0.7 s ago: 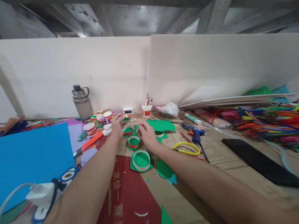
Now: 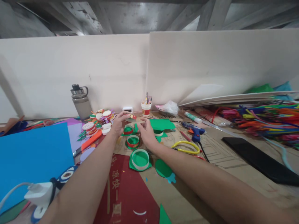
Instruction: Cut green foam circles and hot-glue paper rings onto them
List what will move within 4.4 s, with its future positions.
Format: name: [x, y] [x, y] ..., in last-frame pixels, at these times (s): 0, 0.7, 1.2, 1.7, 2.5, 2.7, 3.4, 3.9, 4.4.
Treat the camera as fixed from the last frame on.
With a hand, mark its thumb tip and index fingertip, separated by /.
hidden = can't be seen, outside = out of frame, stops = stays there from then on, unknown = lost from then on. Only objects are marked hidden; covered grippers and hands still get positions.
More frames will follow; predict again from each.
left hand: [130, 115]/[130, 114] [134, 118]/[135, 117] stops

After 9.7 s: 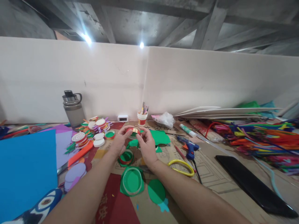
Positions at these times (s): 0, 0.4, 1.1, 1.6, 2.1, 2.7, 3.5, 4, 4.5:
small red paper ring with green foam base: [133, 131] [133, 132] [135, 131] [136, 132] [134, 132] [134, 131] [131, 131] [129, 129] [127, 128]
blue hot glue gun: [190, 146] [190, 146] [190, 146] [190, 146] [190, 146] [190, 146] [190, 146] [190, 146] [186, 140]
left hand: [132, 130]/[132, 127] [132, 130]/[133, 127] [132, 121]/[138, 123] [131, 124]/[137, 128] [132, 124]/[136, 126] [132, 125]/[134, 127] [126, 124]/[133, 126] [124, 123]/[132, 125] [118, 122]/[130, 124]
right hand: [137, 134]/[139, 129] [137, 134]/[137, 131] [141, 128]/[141, 127] [141, 128]/[142, 134] [139, 129]/[140, 129] [139, 131]/[138, 127] [152, 125]/[151, 124] [183, 136]/[186, 137] unknown

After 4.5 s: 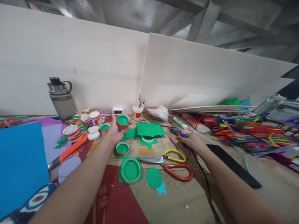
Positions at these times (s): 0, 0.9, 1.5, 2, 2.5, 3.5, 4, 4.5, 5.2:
small red paper ring with green foam base: [123, 121] [126, 122] [135, 124] [136, 124] [139, 127] [139, 126] [139, 126] stops
blue hot glue gun: [181, 132] [176, 116] [161, 124] [159, 127] [158, 129] [158, 130] [157, 131] [154, 132] [155, 132]
left hand: [114, 114]/[127, 116] [121, 115]/[127, 114] [130, 117]/[136, 115] [130, 116]/[137, 116] [134, 120]/[139, 118] [137, 126]/[138, 117] [138, 126]/[141, 117] [140, 117]/[146, 118] [140, 117]/[147, 118]

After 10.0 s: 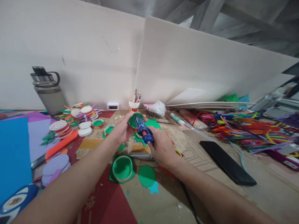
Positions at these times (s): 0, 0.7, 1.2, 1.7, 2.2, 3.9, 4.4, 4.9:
small red paper ring with green foam base: [136, 121] [136, 121] [137, 122] [135, 121] [135, 121] [131, 120] [138, 116] [147, 118]
blue hot glue gun: [144, 132] [145, 131] [144, 132] [146, 130] [146, 130] hidden [210, 144] [210, 144]
left hand: [134, 112]/[142, 113] [135, 113]/[143, 114] [135, 112]/[143, 114] [133, 111]/[141, 112] [134, 112]/[142, 114] [133, 113]/[134, 112] [147, 118]/[144, 109] [150, 119]/[148, 115]

